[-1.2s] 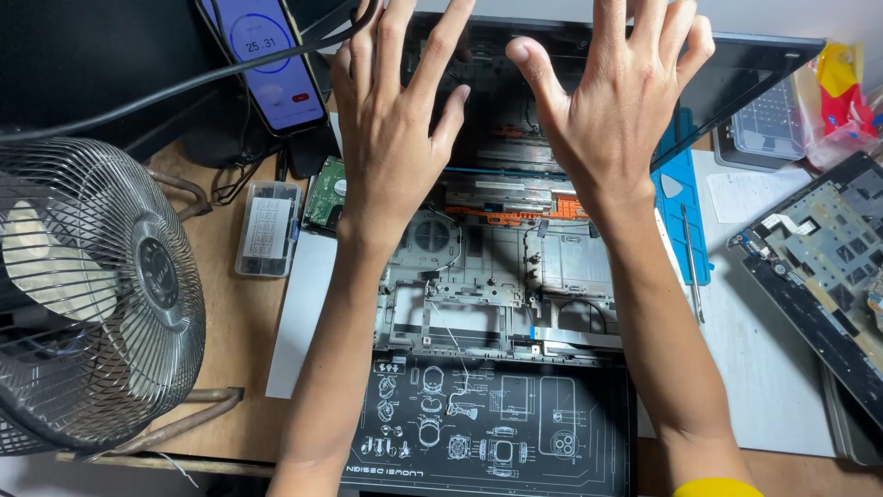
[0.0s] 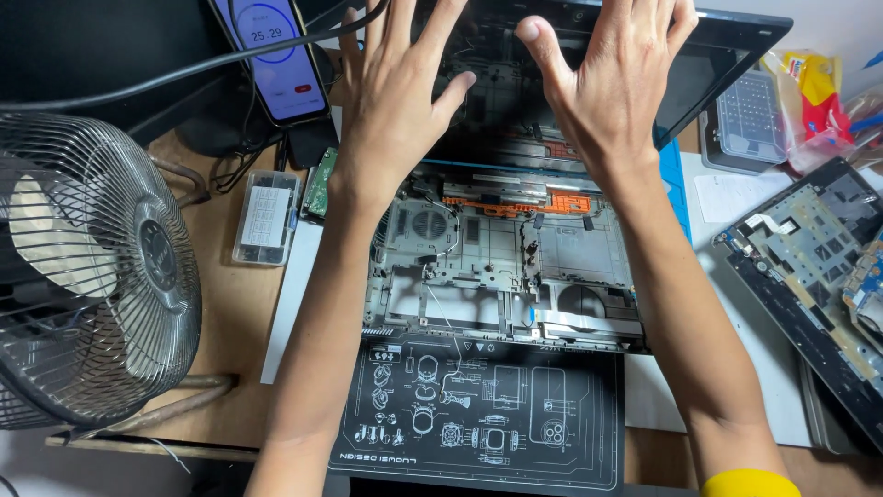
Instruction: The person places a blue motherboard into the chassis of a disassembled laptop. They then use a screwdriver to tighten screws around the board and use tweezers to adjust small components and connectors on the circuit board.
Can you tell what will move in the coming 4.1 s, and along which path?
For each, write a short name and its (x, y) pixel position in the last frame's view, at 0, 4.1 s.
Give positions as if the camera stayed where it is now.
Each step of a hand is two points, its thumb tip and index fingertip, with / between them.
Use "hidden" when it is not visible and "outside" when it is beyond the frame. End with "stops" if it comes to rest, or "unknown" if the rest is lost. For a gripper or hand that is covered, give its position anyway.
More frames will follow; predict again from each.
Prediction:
left hand: (471, 69)/outside (474, 92)/(466, 2)
right hand: (528, 23)/outside (532, 46)/outside

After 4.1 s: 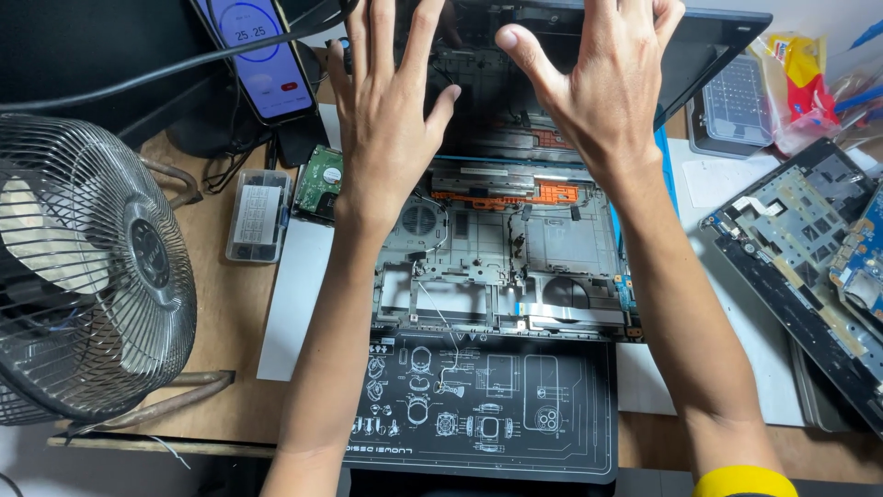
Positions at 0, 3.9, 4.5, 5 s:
left hand: (453, 81)/outside (454, 80)/outside (460, 67)/outside outside

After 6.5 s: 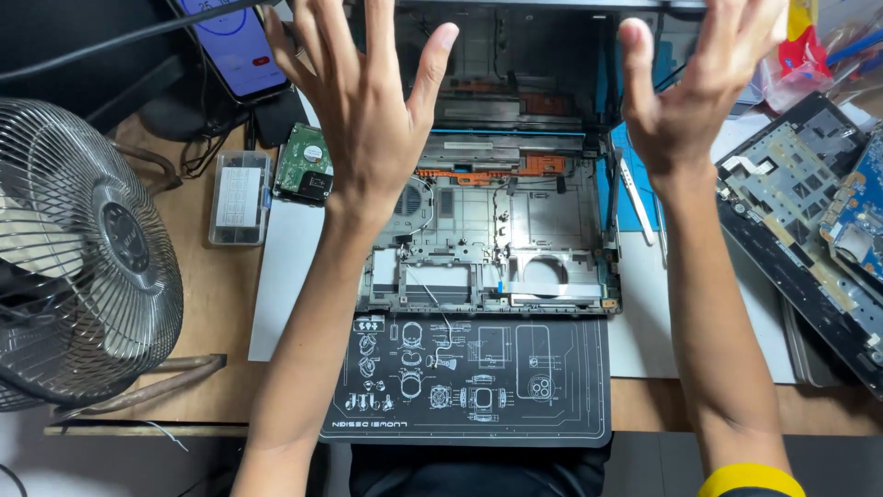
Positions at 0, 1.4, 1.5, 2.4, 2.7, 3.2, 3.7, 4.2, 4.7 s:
blue motherboard: (855, 207) (855, 207) (855, 207) (842, 223) (857, 232) (754, 261) (682, 283) (608, 304) (515, 269)
left hand: (454, 28)/outside (877, 212)/(864, 191) outside/(871, 184) (857, 209)/(851, 185) (843, 199)/(839, 176) (733, 223)/(730, 196) (644, 243)/(650, 219) (539, 279)/(549, 247) (423, 277)/(426, 243)
right hand: (632, 21)/outside outside outside outside outside outside (857, 280)/outside (803, 303)/(859, 262) (588, 279)/(613, 222)

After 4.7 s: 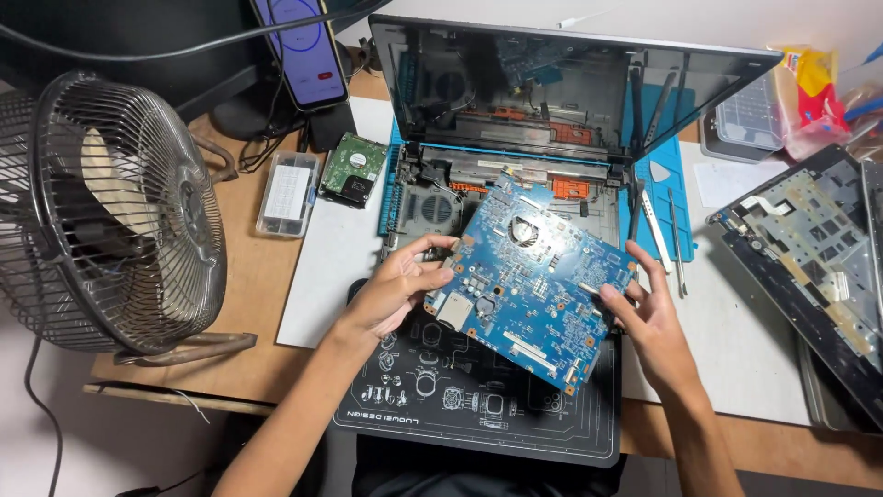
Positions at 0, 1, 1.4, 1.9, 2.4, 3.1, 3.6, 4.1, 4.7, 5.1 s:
blue motherboard: (531, 283) (475, 266) (478, 262) (480, 264) (470, 251) (469, 241) stops
left hand: (446, 274)/(451, 244) (416, 180)/(420, 166) (432, 170)/(433, 174) (424, 182)/(445, 174) (417, 144)/(423, 143) (384, 160)/(390, 160) (394, 167)/(396, 172) (394, 167)/(396, 171) (399, 167)/(396, 173) (444, 187)/(447, 190)
right hand: (602, 289)/(629, 239) (543, 242)/(543, 216) (548, 241)/(549, 216) (550, 238)/(549, 215) (544, 229)/(544, 202) (534, 217)/(538, 188) (538, 219)/(542, 189) (536, 218)/(540, 194) (530, 223)/(538, 201) (566, 244)/(568, 248)

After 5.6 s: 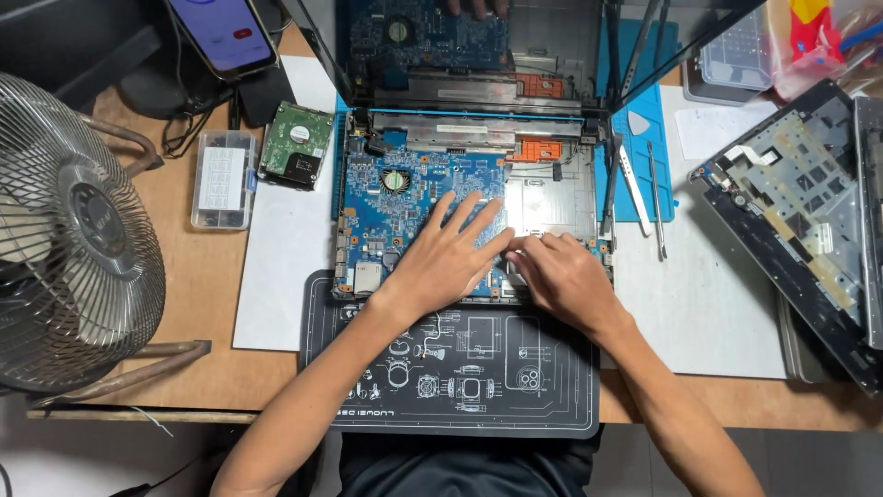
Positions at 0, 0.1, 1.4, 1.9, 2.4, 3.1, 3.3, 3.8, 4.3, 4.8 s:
left hand: (486, 256)/(514, 230) (490, 258)/(517, 233) (481, 247)/(501, 221) (348, 146)/(347, 138) (344, 150)/(348, 138) (349, 149)/(353, 136) (353, 142)/(359, 135) (397, 186)/(384, 142) (404, 196)/(381, 140) (394, 181)/(374, 152)
right hand: (515, 256)/(509, 250) (513, 262)/(508, 254) (518, 279)/(518, 260) (515, 280)/(517, 264) (512, 283)/(516, 267) (513, 280)/(515, 268) (514, 276)/(517, 263) (514, 266)/(524, 253) (522, 278)/(530, 264) (518, 273)/(527, 257)

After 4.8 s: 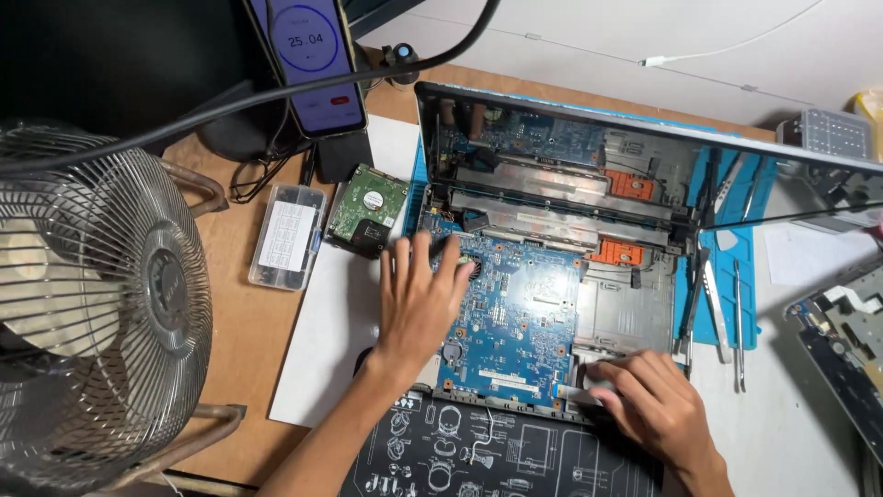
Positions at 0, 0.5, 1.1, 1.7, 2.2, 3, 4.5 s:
left hand: (468, 267)/(453, 236) (453, 254)/(450, 222) (452, 250)/(442, 222) (451, 250)/(446, 228) (450, 244)/(445, 227) (436, 241)/(440, 228) (422, 203)/(422, 215)
right hand: (589, 391)/(599, 374) (587, 389)/(599, 375) (594, 383)/(599, 375) (594, 384)/(599, 375) (591, 383)/(597, 374) (470, 296)/(473, 256) (721, 298)/(732, 286)

